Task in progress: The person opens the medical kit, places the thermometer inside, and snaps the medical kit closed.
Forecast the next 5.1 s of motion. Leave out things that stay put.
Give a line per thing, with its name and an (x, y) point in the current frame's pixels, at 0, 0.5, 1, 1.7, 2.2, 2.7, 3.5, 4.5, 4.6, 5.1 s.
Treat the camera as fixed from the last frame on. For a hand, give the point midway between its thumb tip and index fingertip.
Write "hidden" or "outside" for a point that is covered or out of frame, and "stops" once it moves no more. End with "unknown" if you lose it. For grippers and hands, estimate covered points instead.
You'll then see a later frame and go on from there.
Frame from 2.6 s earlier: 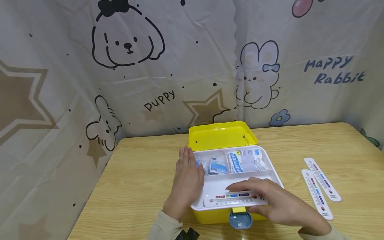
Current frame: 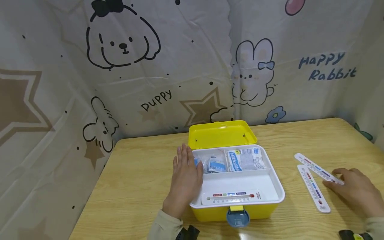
white flat thermometer: (319, 169) (319, 166) (321, 165) (289, 151) (258, 162) (239, 179) (230, 183) stops
right hand: (327, 177) (332, 176) (335, 174) (298, 157) (271, 166) (252, 178) (240, 178) (270, 163) (273, 162) (302, 183)

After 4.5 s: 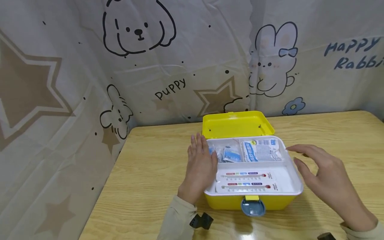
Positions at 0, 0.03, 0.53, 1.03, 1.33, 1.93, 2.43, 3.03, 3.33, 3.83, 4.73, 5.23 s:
white flat thermometer: (334, 183) (334, 183) (331, 180) (327, 178) (324, 172) (304, 146) (259, 160) (245, 172) stops
right hand: (289, 157) (293, 155) (321, 178) (330, 181) (328, 175) (312, 153) (273, 164) (251, 174) (248, 174) (264, 149) (263, 132) (263, 131)

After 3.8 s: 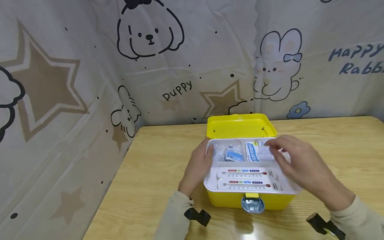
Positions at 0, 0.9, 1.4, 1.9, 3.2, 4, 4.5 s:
yellow medical kit box: (250, 167) (249, 167) (250, 166) (249, 161) (251, 159) (252, 160) (252, 162)
left hand: (208, 139) (214, 136) (211, 136) (210, 130) (205, 117) (204, 120) (205, 121)
right hand: (266, 149) (267, 134) (266, 133) (268, 127) (285, 114) (291, 116) (292, 119)

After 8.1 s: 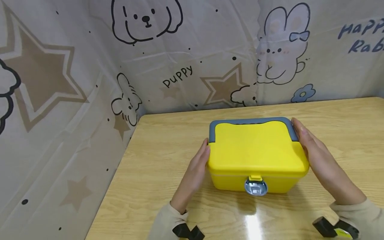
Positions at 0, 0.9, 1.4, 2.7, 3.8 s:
left hand: (206, 141) (259, 203) (264, 189) (261, 189) (223, 146)
right hand: (295, 125) (263, 125) (263, 125) (262, 126) (260, 122)

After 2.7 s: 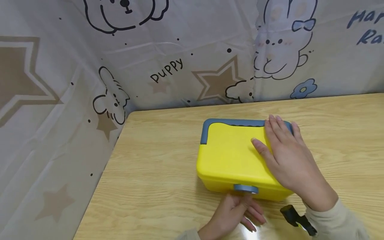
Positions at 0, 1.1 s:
left hand: (256, 200) (214, 155)

